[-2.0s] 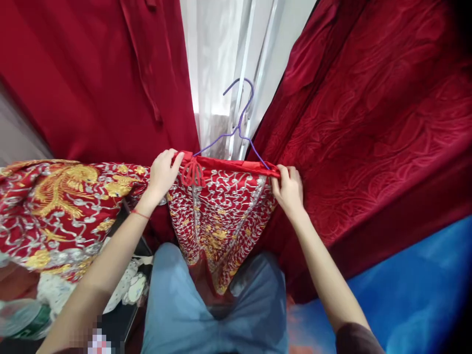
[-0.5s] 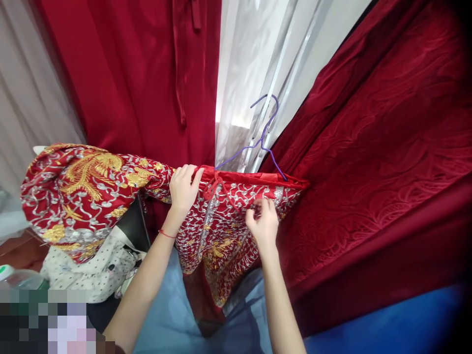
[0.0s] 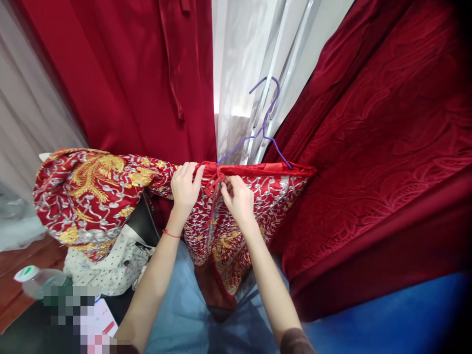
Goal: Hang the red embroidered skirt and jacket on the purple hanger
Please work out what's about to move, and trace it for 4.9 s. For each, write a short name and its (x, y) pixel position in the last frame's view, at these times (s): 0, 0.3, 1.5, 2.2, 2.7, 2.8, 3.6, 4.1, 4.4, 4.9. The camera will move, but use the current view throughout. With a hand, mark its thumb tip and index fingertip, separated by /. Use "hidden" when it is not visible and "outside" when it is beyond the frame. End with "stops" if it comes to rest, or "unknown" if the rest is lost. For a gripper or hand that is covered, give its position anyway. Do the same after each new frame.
red embroidered skirt: (225, 221) (230, 217) (246, 205) (233, 222) (246, 216) (244, 218) (234, 215) (233, 216) (231, 217) (223, 229)
left hand: (203, 167)/(201, 171) (205, 168)/(203, 167) (217, 229)/(233, 236) (214, 157)/(209, 161) (215, 200)/(208, 211) (212, 206)/(211, 218) (190, 203)/(187, 200) (209, 173)/(211, 172) (209, 178)/(211, 173) (217, 196)/(216, 200)
right hand: (226, 183)/(225, 186) (241, 190)/(242, 194) (219, 170)/(214, 151) (215, 185)/(213, 183) (215, 210)/(214, 208) (217, 205)/(215, 209) (249, 231)/(248, 248) (238, 239)/(246, 256) (238, 237)/(245, 254) (220, 225)/(224, 221)

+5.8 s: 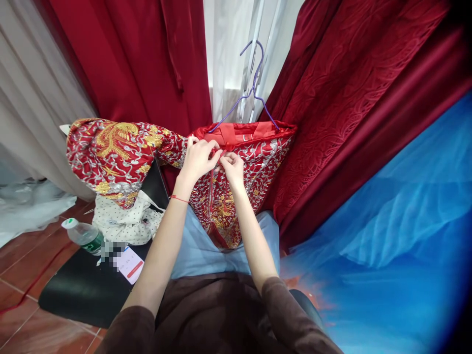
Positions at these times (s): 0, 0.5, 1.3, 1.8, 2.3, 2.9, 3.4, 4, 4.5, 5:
red embroidered skirt: (230, 187) (232, 187) (236, 168) (242, 170) (244, 172) (238, 176) (238, 176) (234, 182) (238, 174) (236, 177)
left hand: (221, 150)/(219, 152) (225, 146)/(222, 149) (216, 127)/(211, 136) (216, 140)/(210, 146) (219, 147)/(214, 146) (218, 140)/(210, 123) (191, 135)/(191, 127) (216, 156)/(217, 149) (223, 156)/(214, 164) (221, 152)/(213, 156)
right hand: (216, 152)/(221, 157) (219, 151)/(221, 159) (213, 169)/(211, 176) (216, 169)/(217, 177) (217, 171)/(217, 177) (214, 171)/(214, 180) (213, 167)/(212, 176) (218, 160)/(221, 165) (216, 164)/(218, 171) (214, 183)/(211, 192)

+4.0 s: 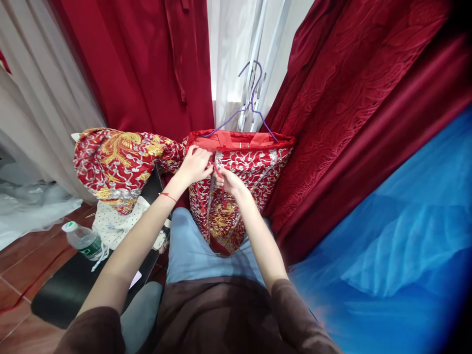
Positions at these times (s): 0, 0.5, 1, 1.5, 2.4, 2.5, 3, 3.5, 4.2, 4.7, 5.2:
purple wire hanger: (249, 110) (249, 110) (249, 110) (249, 110) (249, 110) (249, 110) (249, 110) (245, 119) (243, 120) stops
left hand: (212, 166)/(215, 159) (220, 166)/(211, 173) (218, 162)/(211, 165) (195, 156)/(195, 153) (178, 125)/(178, 124) (178, 121)/(179, 120) (218, 135)/(214, 121) (267, 147)/(261, 142) (269, 145)/(264, 140) (265, 147)/(261, 140) (262, 148)/(259, 142)
right hand: (215, 169)/(217, 175) (213, 173)/(214, 181) (211, 193)/(207, 201) (249, 156)/(249, 147) (258, 205)/(252, 210) (258, 209)/(252, 215) (268, 179)/(263, 180) (279, 169)/(282, 175) (289, 172)/(301, 181) (290, 185)/(288, 178) (268, 163)/(258, 163)

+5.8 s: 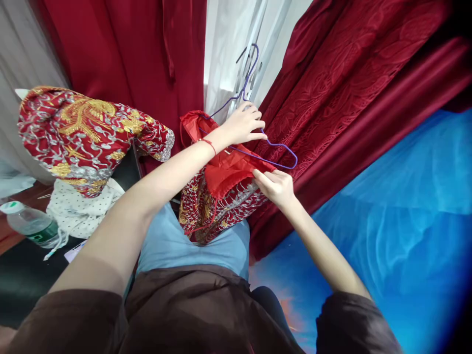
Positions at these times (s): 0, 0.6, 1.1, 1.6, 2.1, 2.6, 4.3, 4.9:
red embroidered skirt: (218, 187) (207, 196) (209, 192) (217, 200) (215, 206) (201, 209) (192, 109) (81, 132)
left hand: (268, 137)/(266, 129) (192, 159)/(188, 133) (185, 138)/(182, 138) (194, 157)/(201, 149) (206, 205)/(202, 207) (218, 214)/(201, 202) unknown
right hand: (255, 177)/(250, 173) (221, 216)/(215, 219) (237, 170)/(249, 169) (243, 168)/(259, 177) (230, 172)/(246, 188) (212, 173)/(214, 188) (194, 120)/(196, 117) (110, 124)/(103, 98)

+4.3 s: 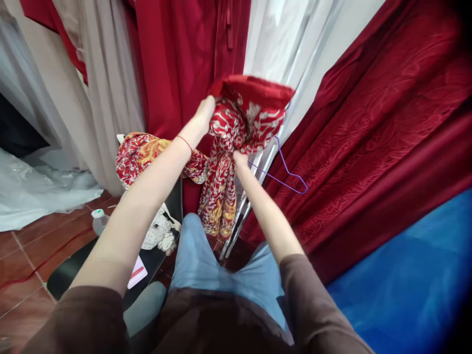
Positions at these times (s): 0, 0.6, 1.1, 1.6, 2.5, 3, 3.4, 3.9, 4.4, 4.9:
red embroidered skirt: (229, 143) (148, 162) (148, 166) (149, 166) (220, 186) (240, 211) (236, 220) (240, 228) (238, 218) (243, 214)
right hand: (230, 152)/(231, 148) (168, 157)/(167, 139) (178, 160)/(170, 145) (168, 168)/(169, 146) (228, 181)/(232, 185) (266, 209)/(270, 193) (272, 202)/(271, 201) (268, 198)/(267, 195) (296, 192)/(293, 190) (298, 194)/(296, 197)

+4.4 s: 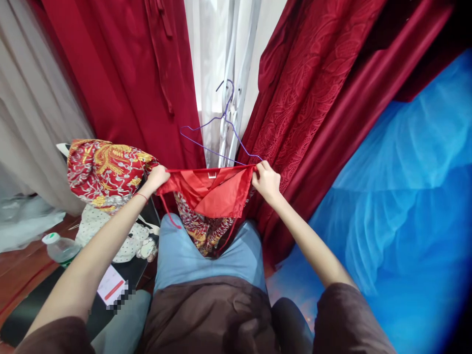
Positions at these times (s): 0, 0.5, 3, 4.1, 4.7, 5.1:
red embroidered skirt: (210, 206) (213, 201) (207, 193) (218, 199) (225, 197) (217, 194)
left hand: (169, 175)/(169, 175) (182, 159)/(174, 160) unknown
right hand: (256, 170)/(254, 169) (257, 172)/(256, 175) (248, 179)/(243, 176) (275, 184)/(274, 187) (293, 156)/(290, 158) (261, 143)/(258, 139)

